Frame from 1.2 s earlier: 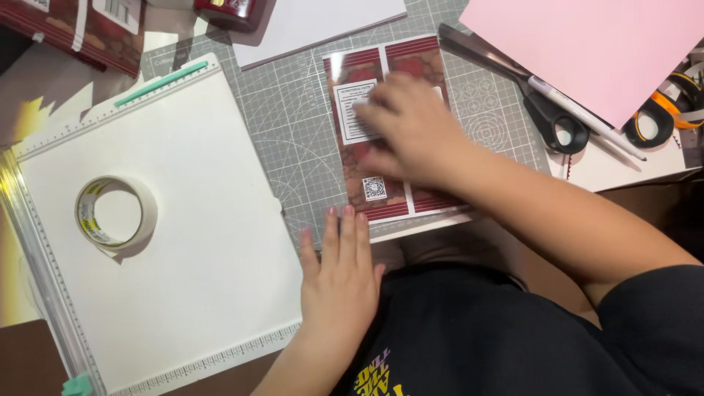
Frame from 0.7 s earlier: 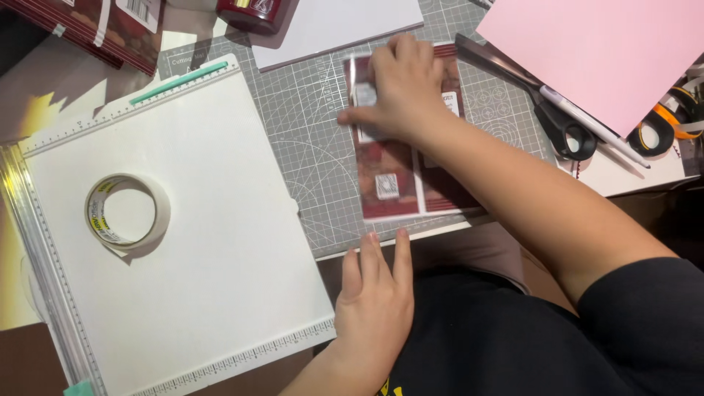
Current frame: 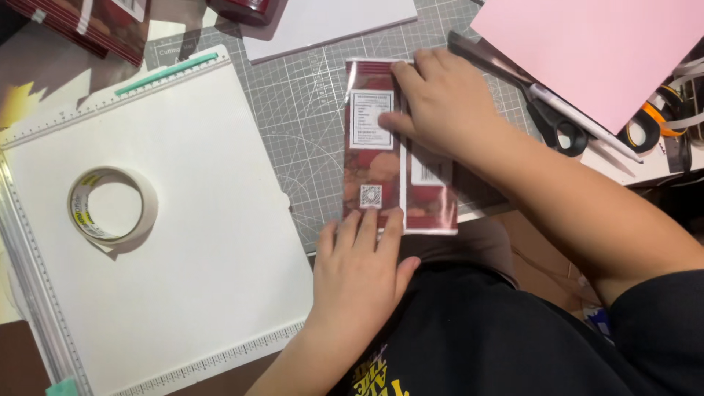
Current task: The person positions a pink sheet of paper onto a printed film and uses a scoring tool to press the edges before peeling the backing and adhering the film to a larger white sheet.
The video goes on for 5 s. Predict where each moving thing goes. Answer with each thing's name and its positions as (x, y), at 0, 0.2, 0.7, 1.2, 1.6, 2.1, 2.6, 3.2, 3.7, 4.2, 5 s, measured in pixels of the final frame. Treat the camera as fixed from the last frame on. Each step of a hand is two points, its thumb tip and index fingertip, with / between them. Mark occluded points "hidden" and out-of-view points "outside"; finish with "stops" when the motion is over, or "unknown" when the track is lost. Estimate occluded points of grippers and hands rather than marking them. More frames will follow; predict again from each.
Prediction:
folded red printed wrapper: (401, 146) (395, 178) (419, 176) (421, 177) (410, 174) (381, 153) (380, 155) (379, 156) (385, 148) (381, 129) (381, 127)
left hand: (413, 259)/(391, 209) (393, 244)/(359, 199) (400, 244)/(359, 198) (396, 256)/(360, 198) (362, 244)/(373, 212) (437, 223)/(408, 185) (349, 142)/(322, 94) (417, 212)/(393, 157) (354, 137)/(325, 92) (361, 125)/(333, 78) (370, 170)/(337, 123)
right hand: (381, 119)/(403, 67) (408, 155)/(458, 125) (381, 214)/(367, 141) (478, 113)/(486, 73) (440, 175)/(458, 125) (410, 134)/(402, 90) (405, 131)/(399, 88) (408, 131)/(399, 88) (408, 127)/(403, 86) (370, 117)/(360, 80) (368, 133)/(364, 82)

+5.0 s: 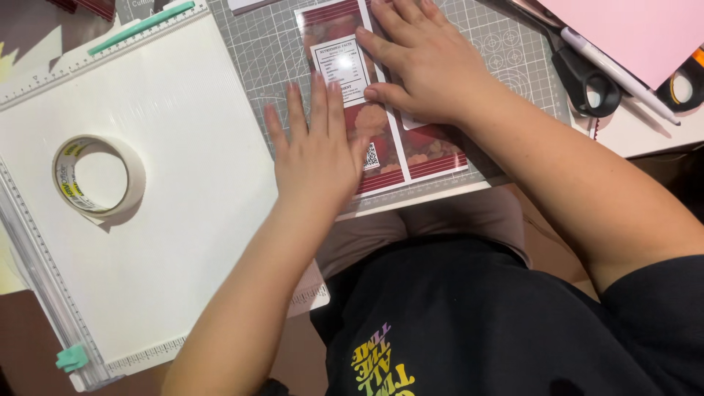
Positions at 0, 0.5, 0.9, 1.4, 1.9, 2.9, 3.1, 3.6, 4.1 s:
folded red printed wrapper: (382, 88) (386, 86) (385, 88) (385, 86) (384, 92) (382, 94) (387, 97) (377, 99) (369, 95)
left hand: (370, 137)/(332, 83) (375, 250)/(352, 197) (380, 125)/(357, 77) (368, 62)/(336, 7) (385, 82)/(345, 28) (387, 178)/(373, 148) (359, 177)/(384, 129) (322, 201)/(314, 177) (339, 175)/(352, 158)
right hand: (367, 95)/(361, 34) (369, 95)/(362, 33) (369, 89)/(361, 30) (375, 130)/(377, 63) (414, 235)/(398, 180) outside/(665, 359) (517, 278)/(501, 248) (409, 181)/(411, 157) (437, 170)/(419, 168)

